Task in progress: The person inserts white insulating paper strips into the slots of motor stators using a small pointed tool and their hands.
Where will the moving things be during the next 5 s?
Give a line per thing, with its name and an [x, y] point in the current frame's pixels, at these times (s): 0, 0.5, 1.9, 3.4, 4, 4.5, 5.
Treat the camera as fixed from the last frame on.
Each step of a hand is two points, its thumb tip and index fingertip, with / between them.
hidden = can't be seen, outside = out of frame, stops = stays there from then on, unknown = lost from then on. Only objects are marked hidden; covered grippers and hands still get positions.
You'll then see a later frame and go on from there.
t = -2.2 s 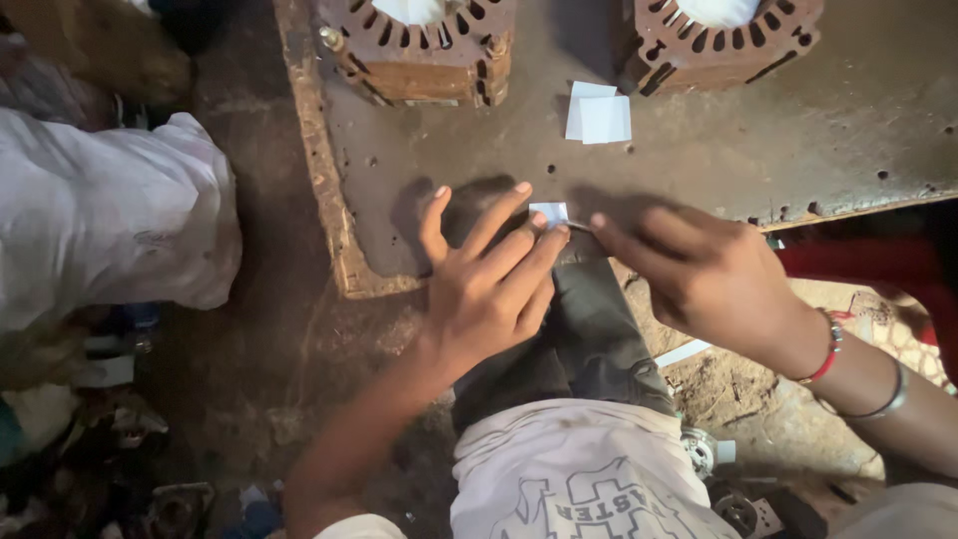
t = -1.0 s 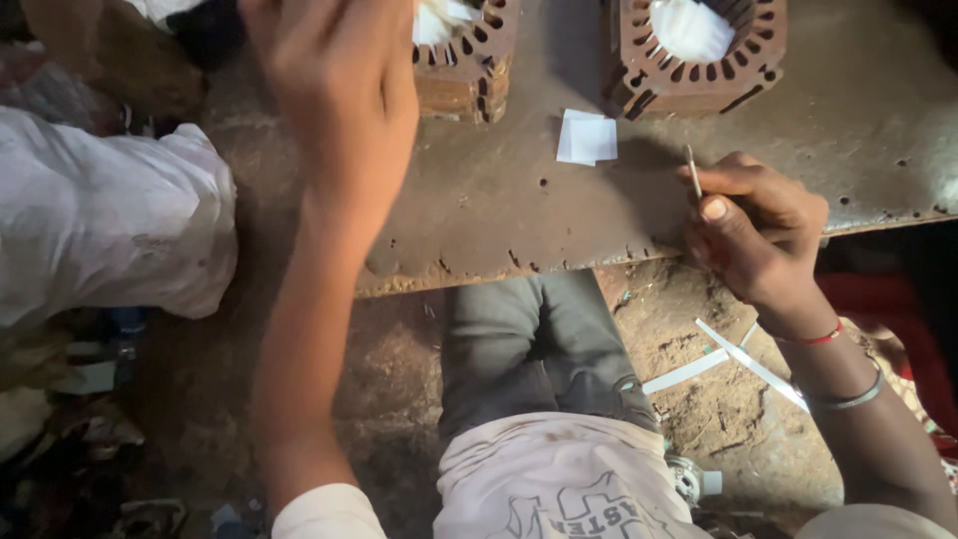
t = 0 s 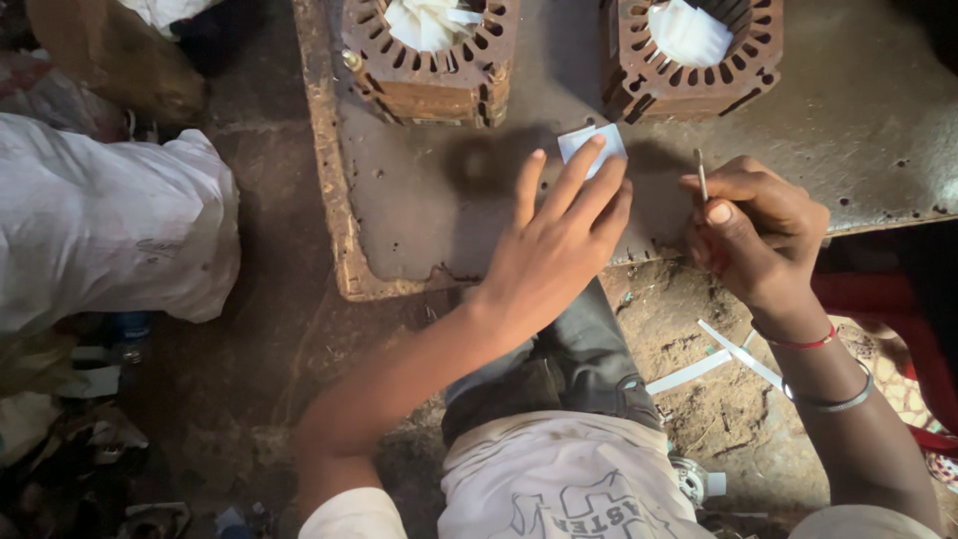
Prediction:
small screwdriver: [702, 180] [705, 184] [601, 226] [592, 141] [578, 206] [591, 215] [585, 209]
small stack of white paper pieces: [591, 147] [605, 145] [569, 227] [546, 211] [556, 207] [557, 220] [554, 213]
left hand: [598, 229]/[613, 189] [604, 199]/[623, 166] [560, 265]/[574, 244] [552, 251]/[569, 228] [551, 231]/[558, 217] [554, 260]/[573, 236] [551, 257]/[562, 223]
right hand: [713, 205]/[692, 195] [715, 210]/[695, 192] [659, 281]/[614, 221] [588, 157]/[608, 154] [599, 214]/[587, 178] [652, 259]/[602, 212] [646, 256]/[601, 206]

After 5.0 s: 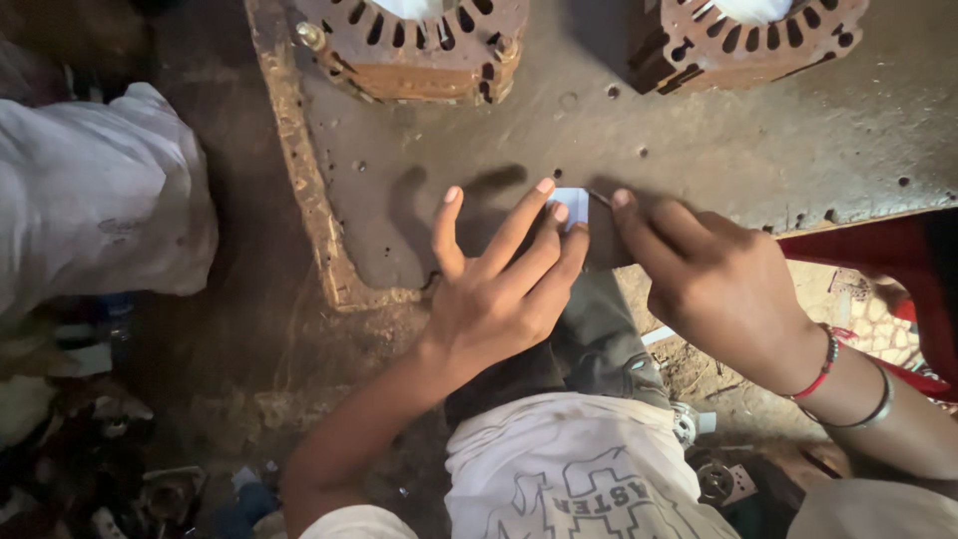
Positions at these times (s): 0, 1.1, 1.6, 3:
small screwdriver: [603, 199] [760, 183] [763, 177] hidden
left hand: [564, 256]/[578, 218] outside outside outside
right hand: [671, 254]/[623, 198] [770, 215]/[749, 190] [782, 211]/[755, 193] [715, 421]/[738, 401]

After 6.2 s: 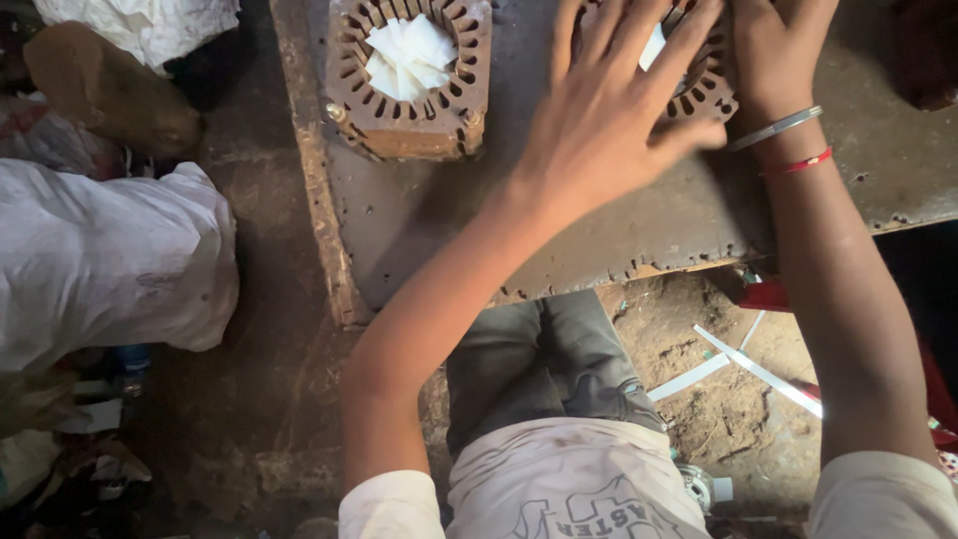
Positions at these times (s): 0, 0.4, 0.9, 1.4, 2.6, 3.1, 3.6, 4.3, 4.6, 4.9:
small screwdriver: hidden hidden hidden hidden hidden hidden hidden [554, 22] [533, 25] [615, 32]
thick rusty stator core: [659, 52] [661, 65] [688, 66] hidden [430, 53] [434, 52] [402, 50] [419, 56] [419, 50] [406, 52]
left hand: [701, 126]/[696, 3] [672, 146]/outside [706, 138]/outside unknown

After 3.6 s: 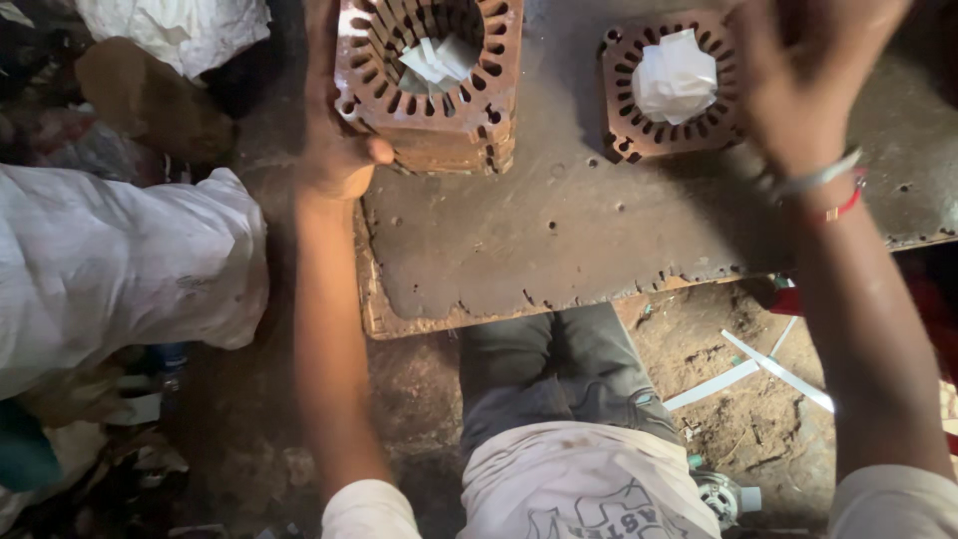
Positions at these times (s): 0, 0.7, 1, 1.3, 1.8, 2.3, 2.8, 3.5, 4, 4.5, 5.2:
small screwdriver: hidden [577, 30] [557, 33] [639, 40] [753, 51] [725, 27] [741, 36] [731, 37] [728, 38] [718, 41] [712, 49]
thin rusty stator core: [674, 87] [674, 87] [674, 87] [674, 87] [672, 90] [614, 86] [625, 77] stops
left hand: [382, 162]/outside [399, 147]/[362, 0] [384, 78]/outside [431, 157]/[416, 124] [673, 129]/[684, 59] [605, 94]/[622, 50] [611, 95]/[630, 70] [622, 88]/[641, 51] [585, 104]/[620, 29] [592, 86]/[612, 20] [574, 183]/[589, 162]
right hand: [750, 19]/outside [515, 155]/[547, 46] [516, 150]/[553, 15] [893, 18]/[837, 58] [729, 88]/[746, 97] [684, 63]/[695, 69] [698, 69]/[703, 76] [698, 76]/[700, 76] [698, 76]/[702, 78] [692, 86]/[692, 87] [684, 88]/[690, 86]

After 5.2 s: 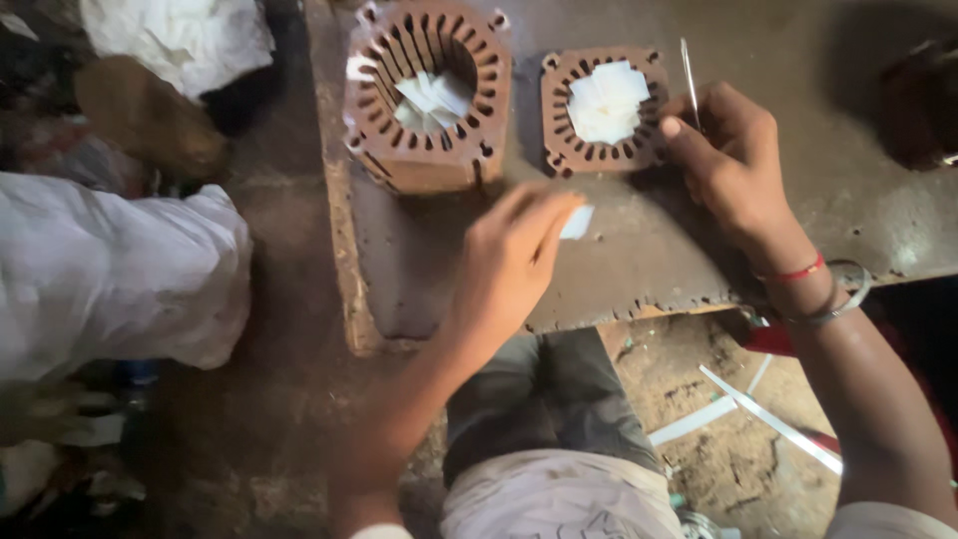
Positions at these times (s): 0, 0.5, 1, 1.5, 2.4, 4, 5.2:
small screwdriver: [692, 87] [657, 210] [595, 282] [583, 266] [615, 324] [719, 168] [731, 175]
white insulating paper piece: [576, 222] [561, 257] [564, 281] [559, 259] [540, 270] hidden hidden
left hand: [564, 210]/[580, 190] [554, 288]/[557, 247] [560, 322]/[567, 288] [562, 310]/[559, 266] [539, 301]/[558, 272] unknown
right hand: [666, 122]/[671, 120] [677, 242]/[659, 208] [659, 331]/[611, 287] [646, 312]/[599, 266] [665, 360]/[629, 326] [727, 202]/[714, 195] [742, 205]/[729, 208]

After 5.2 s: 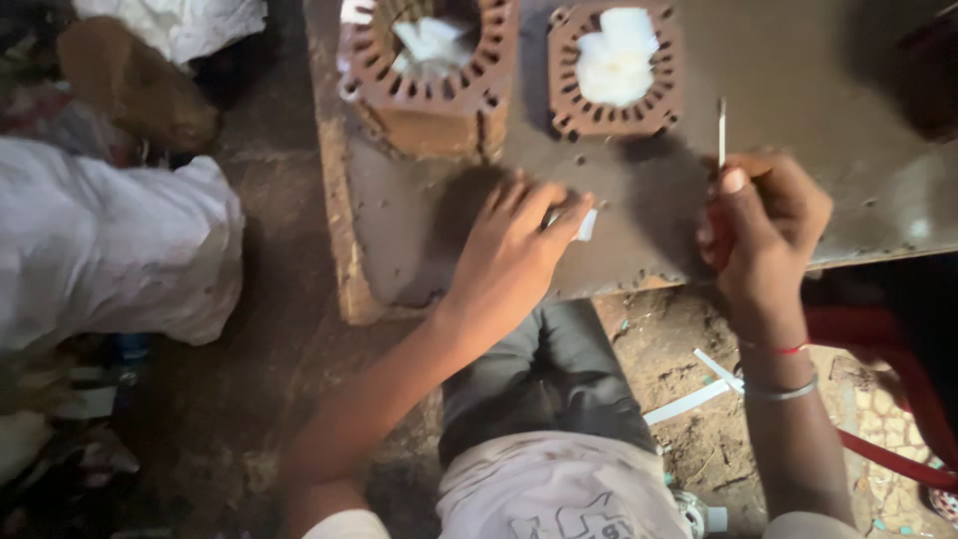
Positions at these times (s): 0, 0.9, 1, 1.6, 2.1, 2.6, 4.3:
small screwdriver: [721, 141] [588, 242] [586, 256] [600, 330] [575, 267] [572, 261] [739, 169]
white insulating paper piece: [582, 225] [557, 235] [555, 237] [544, 254] [542, 261] [537, 255] hidden
left hand: [564, 232]/[592, 198] [561, 291]/[567, 235] [568, 294]/[566, 231] [529, 276]/[540, 251] [534, 310]/[552, 269] [538, 289]/[548, 258] unknown
right hand: [731, 172]/[718, 176] [649, 282]/[601, 240] [651, 285]/[598, 249] [671, 351]/[611, 319] [647, 300]/[592, 260] [638, 290]/[593, 261] [742, 204]/[721, 189]

